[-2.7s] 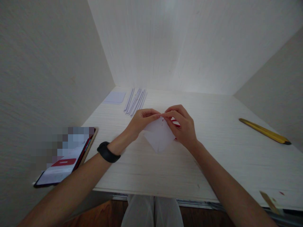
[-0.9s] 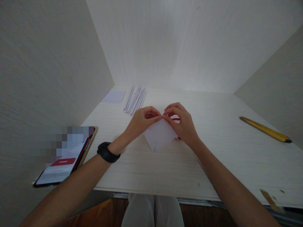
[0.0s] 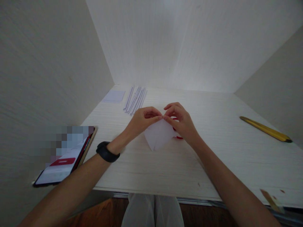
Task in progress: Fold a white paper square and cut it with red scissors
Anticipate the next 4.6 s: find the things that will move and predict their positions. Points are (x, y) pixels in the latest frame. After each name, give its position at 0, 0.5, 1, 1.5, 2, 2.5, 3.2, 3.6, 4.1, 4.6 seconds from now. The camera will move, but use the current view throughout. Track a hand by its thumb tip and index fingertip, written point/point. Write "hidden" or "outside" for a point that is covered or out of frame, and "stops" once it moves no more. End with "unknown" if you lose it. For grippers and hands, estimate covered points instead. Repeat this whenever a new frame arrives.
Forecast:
white paper square: (159, 133) (159, 131) (160, 134) (160, 137) (160, 136) (161, 136) (162, 136) (162, 135) (157, 131) (161, 127)
left hand: (164, 118)/(161, 118) (164, 118)/(161, 118) (165, 118)/(162, 119) (164, 118)/(162, 119) (164, 118)/(162, 120) (166, 119)/(163, 120) (166, 118)/(163, 120) (167, 119)/(163, 120) (161, 115)/(159, 117) (160, 112)/(157, 112)
right hand: (163, 116)/(166, 118) (164, 115)/(165, 118) (163, 115)/(165, 118) (164, 118)/(164, 117) (163, 119)/(164, 118) (163, 118)/(166, 118) (164, 117)/(166, 118) (163, 115)/(165, 118) (169, 112)/(170, 114) (174, 115)/(175, 117)

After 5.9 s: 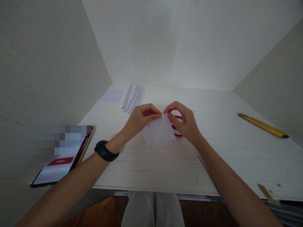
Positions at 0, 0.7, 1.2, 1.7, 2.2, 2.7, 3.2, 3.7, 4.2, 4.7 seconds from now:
white paper square: (158, 131) (159, 135) (159, 137) (158, 137) (158, 139) (148, 127) (143, 125) (144, 122) (146, 121) (149, 122)
red scissors: (171, 124) (171, 124) (171, 124) (171, 124) (171, 124) (171, 124) (168, 124) (172, 107) (173, 112) (170, 116)
left hand: (164, 117)/(160, 116) (165, 117)/(161, 117) (165, 119)/(160, 117) (165, 120)/(161, 118) (166, 121)/(163, 119) (162, 114)/(158, 115) (156, 106)/(154, 109) (157, 105)/(155, 107) (158, 106)/(156, 107) (159, 110)/(159, 109)
right hand: (168, 113)/(165, 114) (163, 115)/(164, 116) (162, 116)/(164, 117) (162, 115)/(164, 118) (163, 116)/(166, 119) (168, 115)/(172, 115) (169, 125)/(172, 123) (170, 111)/(174, 105) (163, 115)/(176, 110) (158, 124)/(174, 113)

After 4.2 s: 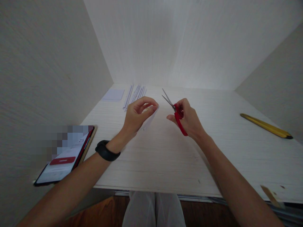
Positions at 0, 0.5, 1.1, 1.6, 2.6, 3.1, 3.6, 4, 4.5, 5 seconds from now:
white paper square: (148, 121) (150, 122) (152, 125) (156, 126) (155, 128) (155, 127) (163, 129) (163, 132) (162, 133) (160, 134)
red scissors: (176, 112) (173, 116) (172, 116) (172, 116) (172, 117) (175, 114) (173, 118) (174, 119) stops
left hand: (160, 106)/(158, 106) (161, 110)/(160, 109) (164, 111)/(161, 110) (164, 113)/(161, 112) (163, 113)/(160, 112) (163, 111)/(160, 111) (164, 112)/(159, 111) (166, 115)/(163, 112) (166, 119)/(164, 117) (162, 118)/(162, 115)
right hand: (164, 115)/(178, 109) (160, 123)/(175, 113) (159, 124)/(174, 113) (160, 123)/(174, 113) (161, 121)/(174, 113) (163, 117)/(178, 111) (173, 119)/(174, 115) (172, 120)/(173, 117) (173, 121)/(173, 117) (174, 114)/(172, 113)

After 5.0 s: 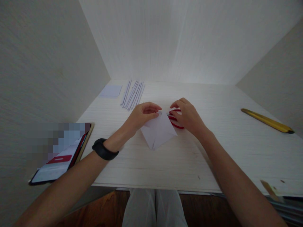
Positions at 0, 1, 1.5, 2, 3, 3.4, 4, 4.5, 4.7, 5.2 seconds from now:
white paper square: (158, 131) (160, 130) (161, 130) (160, 125) (157, 115) (160, 118) (161, 122) (159, 126) (159, 128) (159, 129)
left hand: (161, 115)/(161, 111) (162, 115)/(161, 106) (164, 115)/(163, 112) (160, 108)/(157, 110) (158, 109)/(156, 106) (159, 111)/(157, 106) (160, 110)/(158, 111) (163, 113)/(161, 116) (164, 114)/(162, 116) (162, 113)/(161, 113)
right hand: (173, 110)/(171, 110) (164, 110)/(165, 112) (165, 108)/(166, 110) (164, 105)/(165, 113) (167, 104)/(166, 108) (167, 107)/(168, 108) (165, 109)/(167, 108) (163, 111)/(164, 112) (163, 112)/(163, 113) (163, 111)/(163, 111)

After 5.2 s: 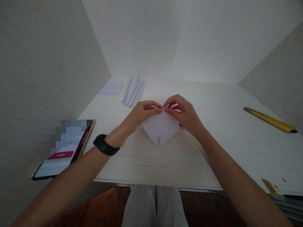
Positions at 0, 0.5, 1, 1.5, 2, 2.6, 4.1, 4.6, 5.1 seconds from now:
white paper square: (160, 126) (160, 126) (160, 126) (161, 126) (162, 126) (163, 126) (164, 131) stops
left hand: (164, 111)/(163, 110) (163, 110)/(162, 111) (164, 110)/(163, 112) (164, 109)/(162, 111) (164, 110)/(163, 111) (164, 109)/(164, 109) (167, 116)/(163, 105) stops

